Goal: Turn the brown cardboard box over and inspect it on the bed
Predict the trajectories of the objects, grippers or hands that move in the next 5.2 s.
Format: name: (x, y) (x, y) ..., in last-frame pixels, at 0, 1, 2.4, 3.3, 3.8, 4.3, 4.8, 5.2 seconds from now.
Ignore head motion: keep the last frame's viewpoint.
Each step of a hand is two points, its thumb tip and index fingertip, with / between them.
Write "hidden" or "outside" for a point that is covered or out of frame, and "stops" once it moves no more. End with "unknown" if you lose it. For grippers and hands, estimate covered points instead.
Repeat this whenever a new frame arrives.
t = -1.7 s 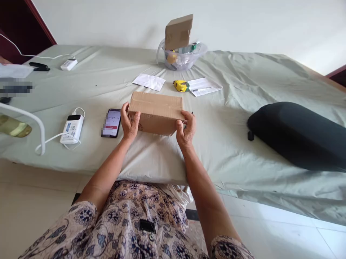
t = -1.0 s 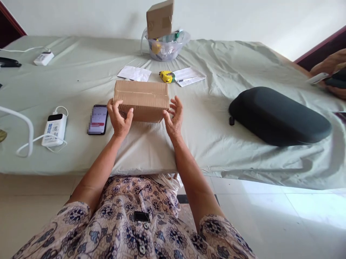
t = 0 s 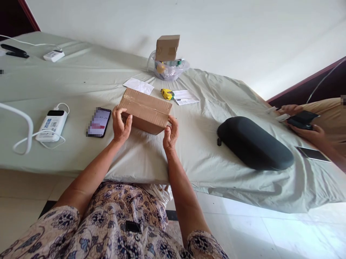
brown cardboard box: (145, 112) (145, 120) (142, 113) (148, 113) (144, 111) (145, 106) (151, 110) (146, 108)
left hand: (131, 116)/(126, 110) (124, 113)/(118, 114) (138, 120)/(132, 109) (143, 127)/(143, 118) (130, 117)/(132, 111) (127, 115)/(127, 108) (138, 122)/(135, 118) (135, 119)/(134, 118)
right hand: (167, 128)/(168, 117) (169, 127)/(169, 118) (151, 129)/(149, 125) (169, 122)/(169, 120) (156, 126)/(157, 125) (159, 126)/(161, 118) (158, 126)/(163, 116) (148, 132)/(153, 118)

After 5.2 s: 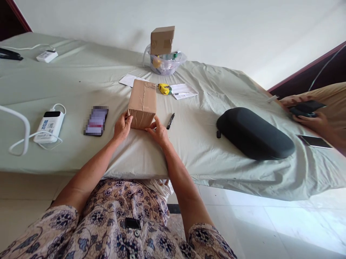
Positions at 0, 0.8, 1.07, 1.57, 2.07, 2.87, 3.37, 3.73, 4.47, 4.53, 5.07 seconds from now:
left hand: (131, 116)/(131, 115) (124, 113)/(119, 110) (131, 117)/(117, 105) (143, 125)/(124, 104) unknown
right hand: (146, 129)/(151, 114) (142, 129)/(145, 118) (138, 130)/(139, 121) (138, 129)/(140, 120) (159, 119)/(161, 114) (164, 117)/(162, 120) (159, 119)/(159, 120) (154, 127)/(154, 124) (154, 124)/(158, 120) (153, 125)/(157, 120) (161, 120)/(164, 122)

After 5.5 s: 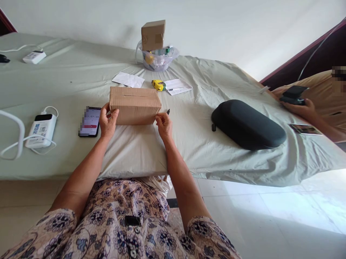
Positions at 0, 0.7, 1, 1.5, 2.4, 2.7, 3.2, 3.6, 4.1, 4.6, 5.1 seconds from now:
brown cardboard box: (135, 105) (135, 102) (135, 101) (137, 101) (137, 104) (138, 104) (136, 103) (140, 101) (140, 102) (140, 102) (138, 100)
left hand: (118, 111)/(112, 103) (121, 118)/(113, 117) (117, 116)/(114, 113) (116, 115)/(114, 112) (121, 116)/(113, 104) (120, 118)/(117, 117) (130, 118)/(126, 102) (135, 119)/(135, 105) (129, 116)/(121, 100) (124, 121)/(119, 112) (129, 117)/(112, 104)
right hand: (156, 115)/(156, 118) (152, 122)/(153, 125) (154, 118)/(156, 121) (155, 116)/(156, 112) (153, 118)/(159, 107) (148, 120)/(154, 113) (147, 117)/(153, 104) (137, 119)/(136, 107) (157, 115)/(165, 102) (152, 120)/(158, 108) (145, 118)/(162, 105)

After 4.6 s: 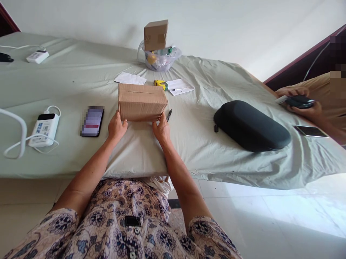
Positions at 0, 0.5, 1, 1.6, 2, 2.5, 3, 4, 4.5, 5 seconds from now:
left hand: (125, 120)/(121, 112) (131, 117)/(114, 104) (133, 116)/(115, 103) (120, 109)/(115, 105) (121, 111)/(117, 108) (119, 114)/(117, 114) (119, 118)/(118, 116) (128, 114)/(117, 109) (128, 115)/(117, 110) (124, 112)/(113, 109)
right hand: (154, 121)/(160, 108) (147, 119)/(164, 106) (149, 117)/(164, 105) (162, 113)/(162, 111) (162, 113)/(160, 115) (158, 115)/(160, 117) (153, 124)/(156, 124) (151, 114)/(160, 122) (153, 113)/(159, 121) (163, 112)/(161, 117)

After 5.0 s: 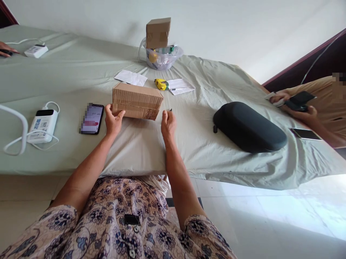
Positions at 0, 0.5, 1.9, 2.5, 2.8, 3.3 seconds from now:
black marker pen: (170, 111) (166, 115) (167, 119) (179, 114) (167, 118) (167, 116)
left hand: (124, 110)/(113, 107) (125, 110)/(113, 107) (123, 106)/(114, 105) (123, 109)/(114, 107) (121, 113)/(115, 109) (92, 112)/(85, 108)
right hand: (163, 111)/(161, 117) (163, 118)/(163, 115) (160, 114)/(160, 120) (173, 113)/(171, 112) (161, 121)/(164, 115) (161, 121)/(163, 117)

